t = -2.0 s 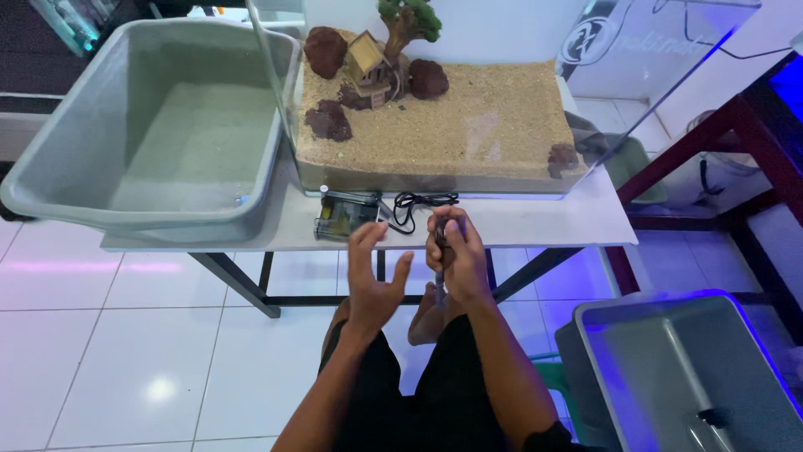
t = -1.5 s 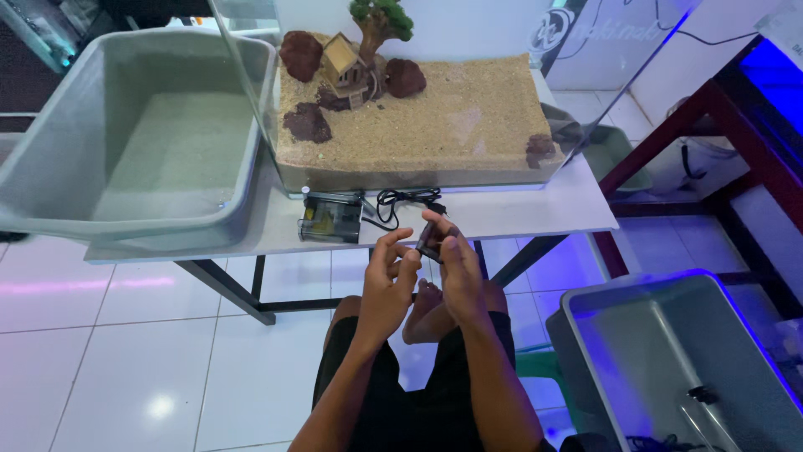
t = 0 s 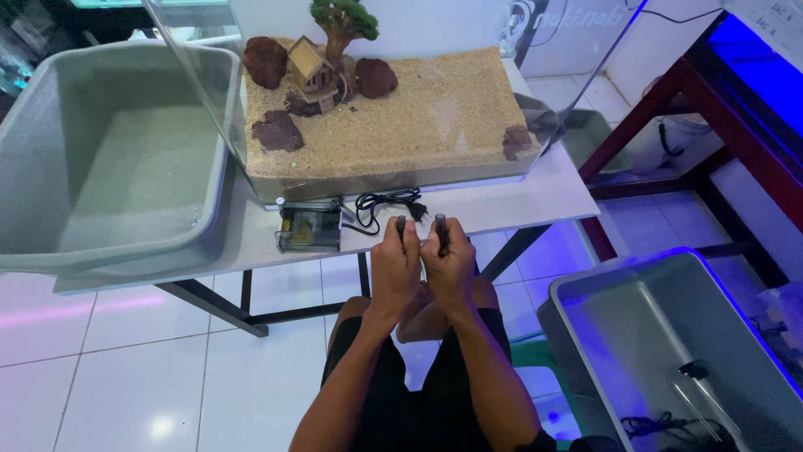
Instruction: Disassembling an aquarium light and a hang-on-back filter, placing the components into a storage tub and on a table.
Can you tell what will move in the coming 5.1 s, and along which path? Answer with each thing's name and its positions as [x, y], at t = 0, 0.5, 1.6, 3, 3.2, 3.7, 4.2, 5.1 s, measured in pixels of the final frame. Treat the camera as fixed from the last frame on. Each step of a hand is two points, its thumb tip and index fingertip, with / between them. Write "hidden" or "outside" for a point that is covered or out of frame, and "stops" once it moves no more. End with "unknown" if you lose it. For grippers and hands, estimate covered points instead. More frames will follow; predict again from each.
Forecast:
small gray elbow pipe: [440, 230] [435, 212] [443, 205] stops
dark translucent intake tube: [400, 227] [398, 247] [383, 223] hidden hidden [378, 255] [395, 252] [384, 251]
dark translucent extension tube: hidden [401, 290] [402, 245] hidden hidden [425, 252] [415, 252] [415, 275]
left hand: [415, 229]/[416, 245] [396, 220]/[417, 229] [386, 239]/[402, 219] [409, 288]/[397, 290] [408, 287]/[398, 292] [400, 258]/[405, 258] [394, 251]/[400, 228] [417, 252]/[418, 249]
right hand: [435, 239]/[434, 243] [429, 228]/[423, 221] [410, 261]/[412, 242] [416, 279]/[423, 279] [419, 281]/[423, 280] [425, 262]/[412, 249] [422, 265]/[417, 249] [418, 269]/[403, 260]

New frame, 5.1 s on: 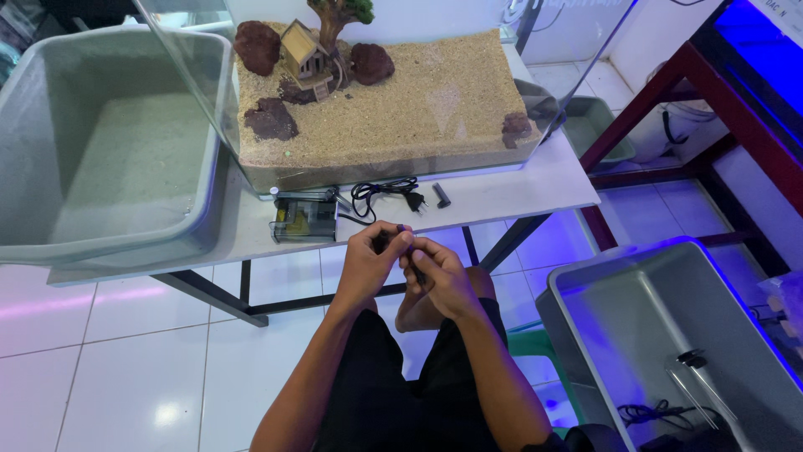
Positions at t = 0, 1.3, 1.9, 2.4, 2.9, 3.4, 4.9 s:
dark translucent intake tube: [381, 241] [400, 231] [400, 232] [401, 232] [391, 243] [403, 255] [397, 250]
dark translucent extension tube: [413, 265] hidden hidden hidden [399, 233] [411, 238] [406, 241]
left hand: [415, 242]/[415, 239] [414, 225]/[421, 241] [412, 227]/[421, 248] [418, 226]/[424, 245] [384, 217]/[407, 226] [400, 231]/[422, 225] [392, 233]/[406, 226]
right hand: [415, 260]/[400, 250] [419, 239]/[400, 250] [419, 241]/[404, 262] [421, 249]/[408, 269] [439, 256]/[415, 245] [411, 247]/[426, 230] [436, 209]/[439, 196]

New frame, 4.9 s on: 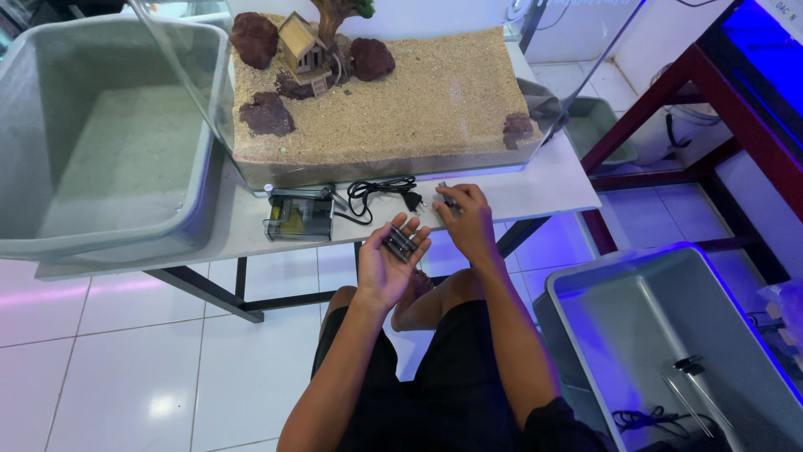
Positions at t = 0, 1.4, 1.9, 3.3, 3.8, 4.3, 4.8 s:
dark translucent intake tube: [395, 249] [320, 267] [319, 262] hidden hidden hidden hidden
dark translucent extension tube: [404, 240] [325, 255] [324, 249] hidden hidden hidden hidden
left hand: [390, 231]/[405, 224] [314, 249]/[319, 241] [311, 243]/[318, 236] [438, 230]/[470, 219] [618, 300]/[637, 304] [701, 359]/[729, 381] [665, 347]/[671, 366]
right hand: [436, 208]/[439, 195] [346, 216]/[349, 200] [349, 203]/[356, 197] [467, 275]/[454, 236] [605, 325]/[618, 306] [672, 385]/[692, 379] [658, 364]/[684, 362]

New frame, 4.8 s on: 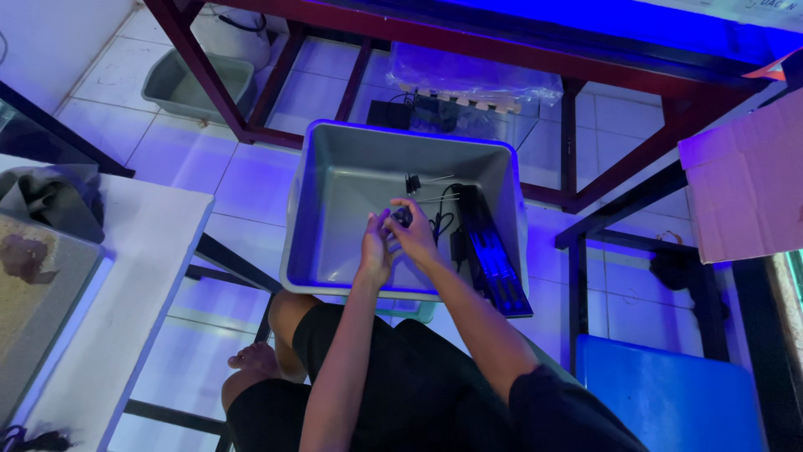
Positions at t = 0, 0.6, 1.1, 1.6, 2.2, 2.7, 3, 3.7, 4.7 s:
black aquarium light bar: [492, 251] [492, 251] [492, 251] [484, 235] [482, 237] [475, 232] [476, 235] [471, 242] [471, 242]
left hand: [371, 210]/[392, 207] [403, 224]/[388, 217] [409, 231]/[403, 211] [442, 298]/[436, 263] [436, 296]/[426, 281] [436, 295]/[426, 285] [435, 297]/[423, 286] [426, 273]/[407, 253] [174, 420]/[110, 383]
right hand: [383, 222]/[390, 201] [392, 247]/[381, 222] [406, 281]/[400, 271] [426, 264]/[423, 247] [460, 247]/[453, 233] [455, 237]/[446, 224] [449, 240]/[445, 233] [402, 247]/[391, 221] [189, 417]/[150, 355]

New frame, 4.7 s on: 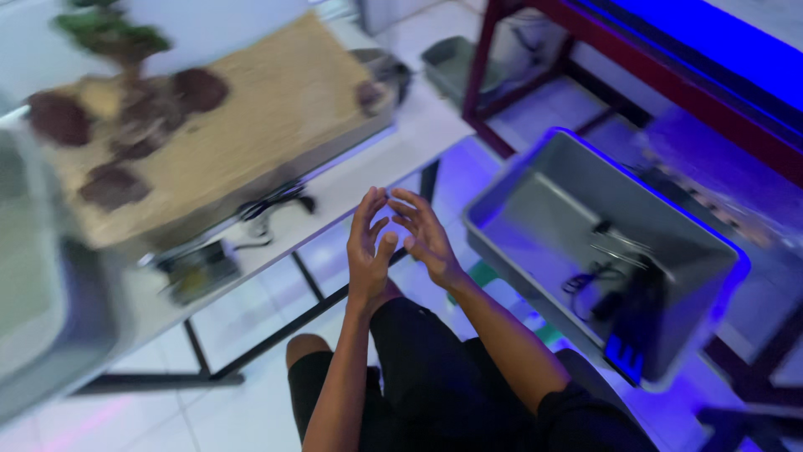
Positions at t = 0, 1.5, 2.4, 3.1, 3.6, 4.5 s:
hang-on-back filter with power cord: [198, 271] [182, 277] [192, 303] [229, 316] [215, 314] [219, 318]
left hand: [399, 240]/[373, 196] [245, 267]/[146, 283] [254, 309]/[153, 309] [278, 348]/[216, 294] [276, 343]/[203, 307] [254, 350]/[220, 298]
right hand: [406, 247]/[401, 197] [277, 252]/[272, 210] [241, 248]/[236, 209] [256, 313]/[230, 246] [247, 334]/[230, 241] [254, 336]/[246, 251]

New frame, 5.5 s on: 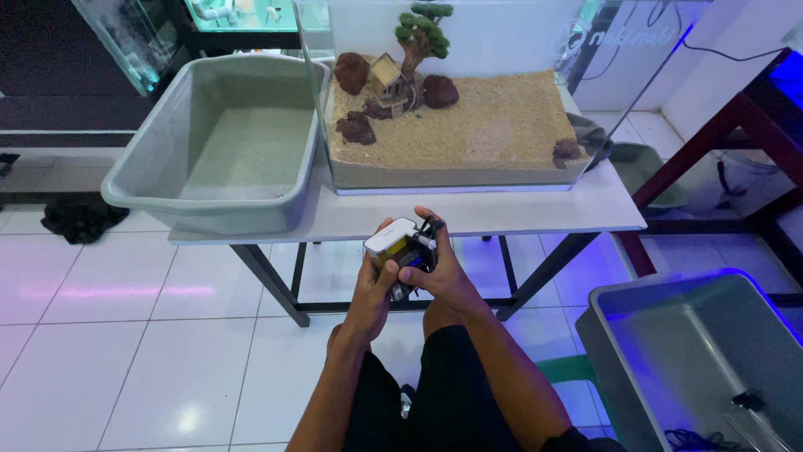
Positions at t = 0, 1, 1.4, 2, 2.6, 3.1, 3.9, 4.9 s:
hang-on-back filter with power cord: [401, 249] [421, 241] [489, 240] [662, 282] [787, 387] [732, 401] [681, 407] [690, 404]
left hand: [395, 267]/[391, 227] [407, 241]/[421, 226] [484, 243]/[491, 234] [655, 280]/[659, 274] [769, 378]/[765, 369] [726, 401]/[717, 378] [675, 415]/[660, 408] [712, 394]/[716, 370]
right hand: [404, 284]/[421, 215] [412, 279]/[438, 218] [474, 274]/[507, 224] [647, 292]/[676, 268] [757, 385]/[800, 374] [708, 404]/[743, 399] [657, 412]/[691, 403] [683, 392]/[734, 362]

